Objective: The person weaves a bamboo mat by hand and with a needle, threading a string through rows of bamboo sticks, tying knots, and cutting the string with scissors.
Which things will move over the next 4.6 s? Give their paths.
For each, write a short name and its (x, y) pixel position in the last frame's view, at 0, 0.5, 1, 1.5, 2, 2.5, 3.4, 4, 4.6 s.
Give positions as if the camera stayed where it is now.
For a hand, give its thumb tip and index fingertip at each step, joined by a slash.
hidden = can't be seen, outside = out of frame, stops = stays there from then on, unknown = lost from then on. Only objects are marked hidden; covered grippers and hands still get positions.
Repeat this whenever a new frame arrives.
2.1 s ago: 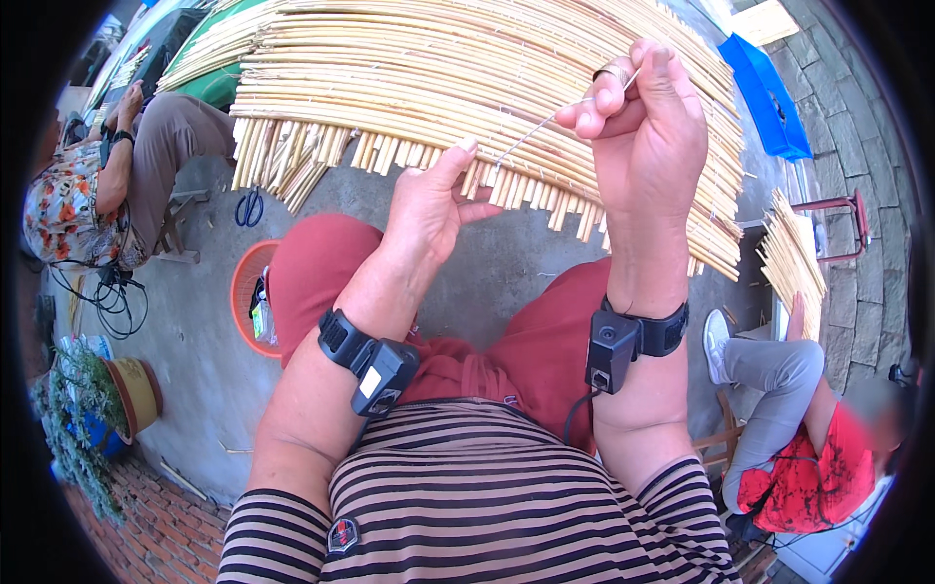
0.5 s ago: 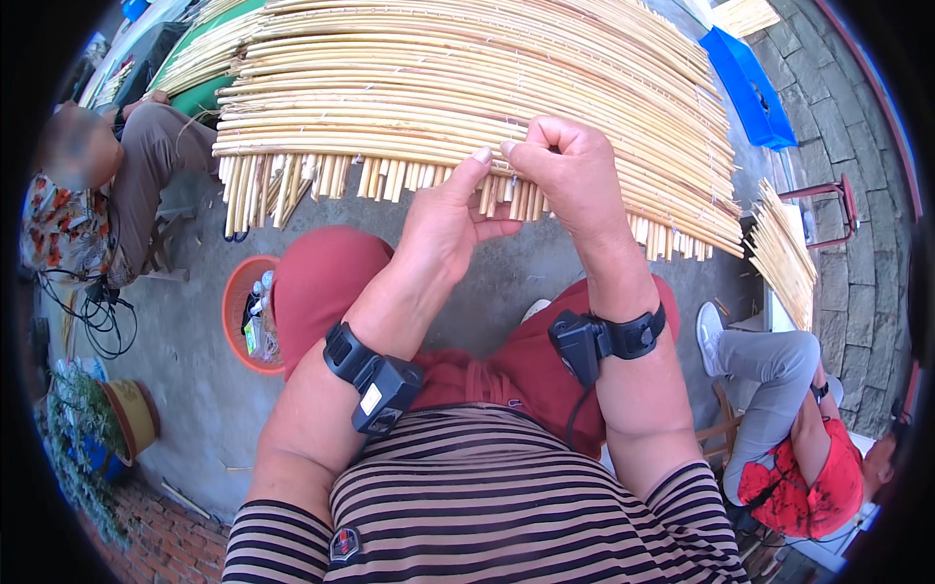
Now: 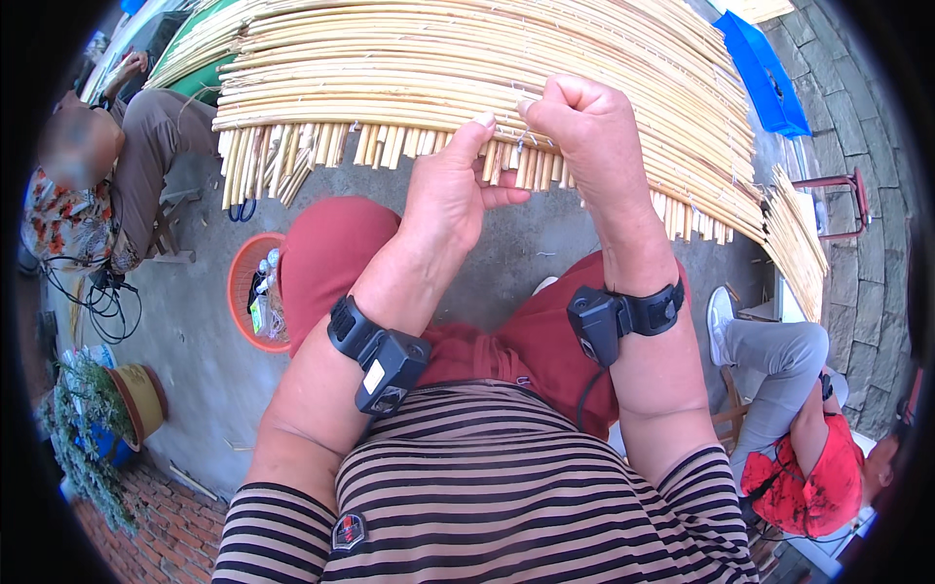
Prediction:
woven bamboo stick mat: (489, 41) (514, 5) (505, 12) stops
long metal needle: hidden (622, 292) (623, 238) (635, 197) (644, 163) (711, 162) (561, 79) (549, 74) (598, 69)
white string: (519, 139) (585, 161) (611, 153) (525, 180) (557, 149) (637, 128) (556, 146) (556, 150) (560, 154)
left hand: (487, 123)/(500, 127) (482, 81)/(495, 88) (517, 223)/(536, 165) (513, 214)/(516, 202) (493, 182)/(496, 154) (431, 133)/(463, 161) (421, 99)/(476, 113) (433, 99)/(476, 115) (511, 145)/(509, 144)
right hand: (524, 115)/(554, 141) (614, 227)/(591, 234) (625, 197)/(609, 208) (593, 190)/(597, 186) (627, 157)/(627, 161) (695, 143)/(695, 145) (569, 100)/(563, 92) (564, 101)/(558, 98) (605, 99)/(598, 84)

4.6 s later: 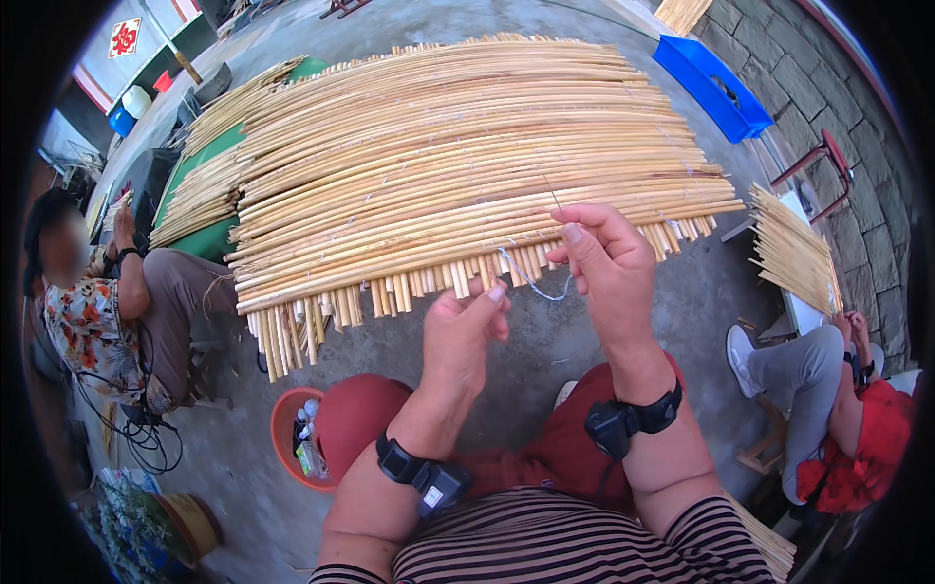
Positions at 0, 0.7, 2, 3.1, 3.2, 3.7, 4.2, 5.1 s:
woven bamboo stick mat: (460, 149) (460, 149) (519, 340) (483, 310) (480, 312) (483, 351) (476, 357) (477, 357)
long metal needle: (555, 199) (581, 199) hidden (797, 322) (783, 301) (582, 339) (605, 296) (538, 378)
white string: (541, 292) (549, 282) hidden (683, 312) (659, 311) (549, 416) (538, 380) (517, 394)
left hand: (498, 288)/(497, 285) (539, 339)/(537, 333) outside/(419, 578) (445, 292)/(440, 261) (437, 296)/(441, 263) (445, 414)/(461, 388) (439, 428)/(442, 395) (382, 397)/(437, 399)
right hand: (568, 228)/(559, 213) (592, 231)/(585, 214) unknown

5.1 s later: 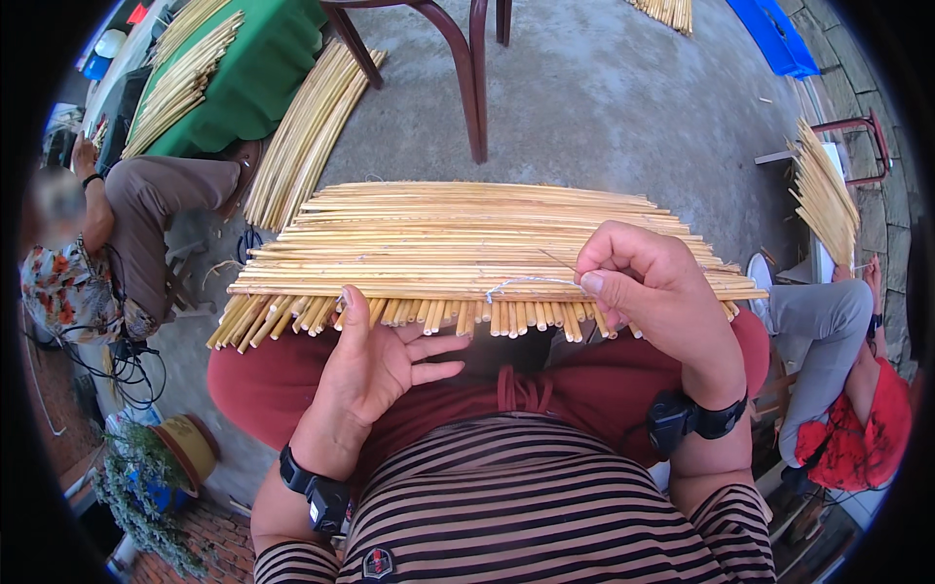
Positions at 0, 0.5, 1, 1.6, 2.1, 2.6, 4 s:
woven bamboo stick mat: (479, 234) (499, 264) (508, 289) (503, 508) (493, 295) (471, 116) (437, 103)
long metal needle: (561, 263) (562, 284) (672, 399) hidden (737, 469) (620, 327) hidden
white string: (532, 282) (542, 296) (567, 333) outside outside (573, 346) (368, 309)
left hand: (357, 282)/(428, 283) (408, 324)/(424, 294) (404, 381)/(407, 326) (369, 527)/(378, 455) (373, 484)/(365, 411) (406, 319)/(409, 261) (275, 305)/(279, 294)
right hand: (579, 276)/(581, 283) (591, 292)/(593, 296) (631, 298)/(630, 286) unknown

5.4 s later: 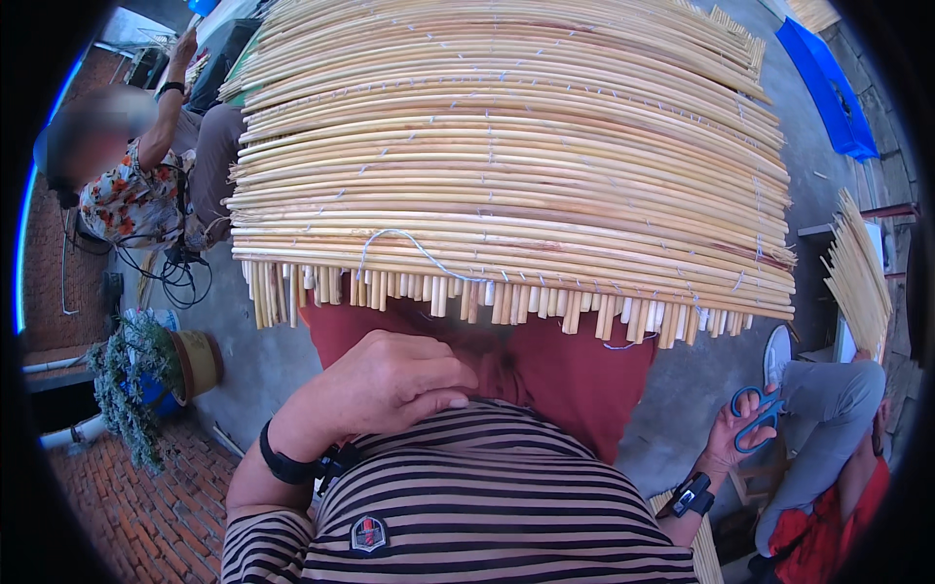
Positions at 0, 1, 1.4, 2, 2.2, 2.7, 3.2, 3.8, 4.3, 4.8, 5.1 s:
white string: (406, 237) (406, 237) (406, 237) (449, 278) (448, 278) (456, 267) (461, 268) (468, 266) (471, 266) (476, 267) (479, 269)
blue-handled scissors: (757, 415) (633, 309) (626, 330) (644, 313) (621, 309) (616, 301) (610, 311) (607, 317) stops
left hand: (454, 400)/(464, 385) (451, 297)/(478, 304) (469, 383)/(486, 368) (437, 288)/(430, 267) (433, 273)/(427, 266) (437, 255)/(428, 254) stops
right hand: (787, 431)/(779, 379) (660, 354)/(658, 294) (647, 380)/(655, 325) (636, 361)/(667, 341) (622, 355)/(654, 338) (621, 350)/(642, 333) (611, 366)/(636, 328) (606, 372)/(632, 342) (606, 388)/(632, 341) (598, 365)/(623, 345) (606, 370)/(625, 347)

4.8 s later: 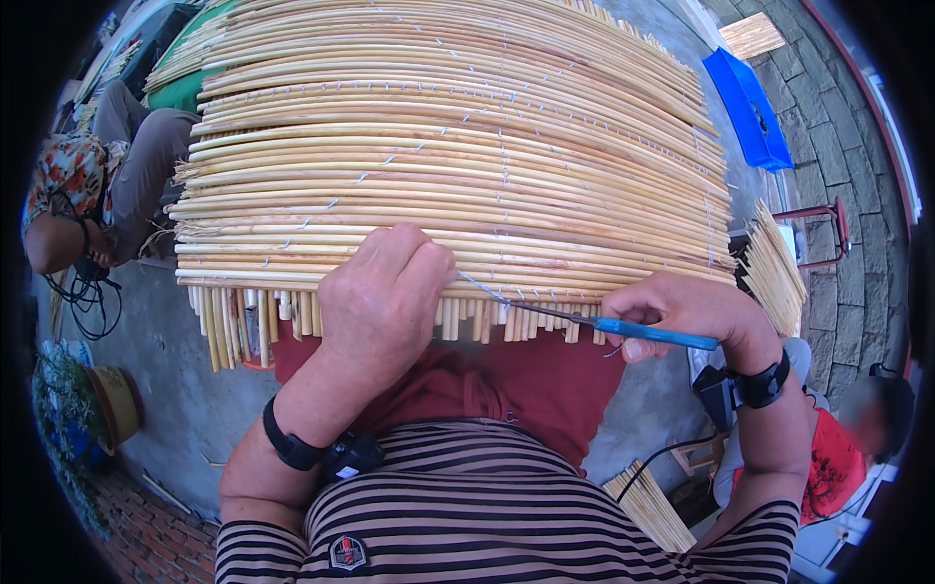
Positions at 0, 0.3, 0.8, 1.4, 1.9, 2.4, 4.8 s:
white string: (476, 285) (478, 286) (482, 291) (442, 276) stops
blue-handled scissors: (606, 324) (606, 328) (622, 372) (615, 333) (607, 333) stops
left hand: (440, 271)/(437, 271) (442, 270)/(438, 272) (442, 311)/(461, 302) (493, 330)/(487, 313) (484, 313)/(488, 311) (482, 313)/(489, 313) (491, 309)/(488, 319)
right hand: (614, 367)/(615, 347) (614, 371)/(618, 349) (639, 420)/(633, 379) (630, 376)/(627, 357) (621, 374)/(623, 359) (615, 373)/(622, 361) (618, 379)/(628, 369)

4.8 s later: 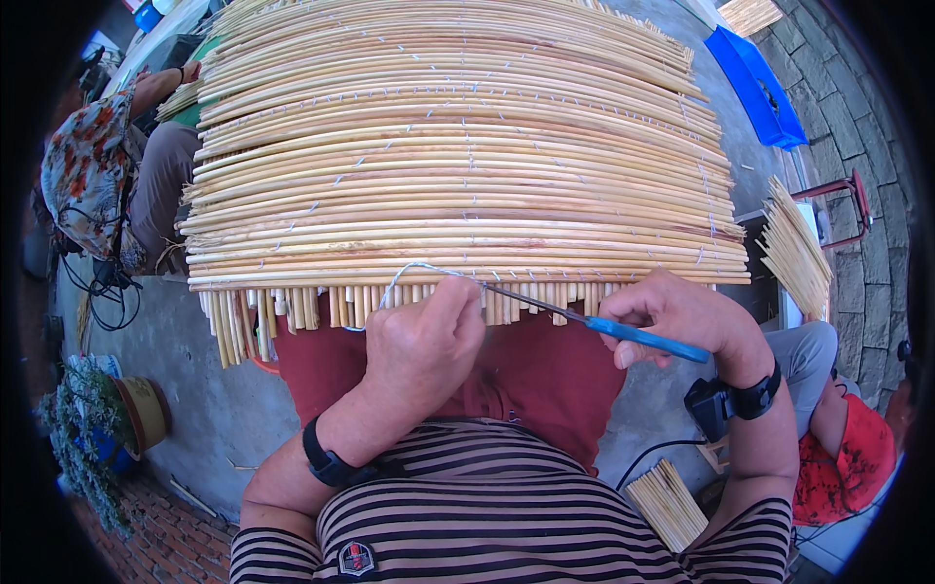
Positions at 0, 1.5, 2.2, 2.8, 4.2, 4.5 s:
long metal needle: hidden hidden hidden hidden (462, 423) (579, 408)
white string: (413, 264) (413, 264) (413, 264) (413, 264) (505, 347) (545, 339)
blue-handled scissors: (596, 324) (592, 325) (593, 339) (654, 392) hidden hidden
left hand: (470, 299)/(466, 308) (462, 311)/(465, 310) (460, 311)/(466, 311) (453, 398)/(446, 396) (443, 421)/(448, 415) (411, 351)/(445, 329)
right hand: (605, 366)/(623, 357) (598, 369)/(612, 355) (603, 390)/(619, 367) (674, 418)/(646, 399) (516, 443)/(520, 418) (634, 408)/(618, 392)

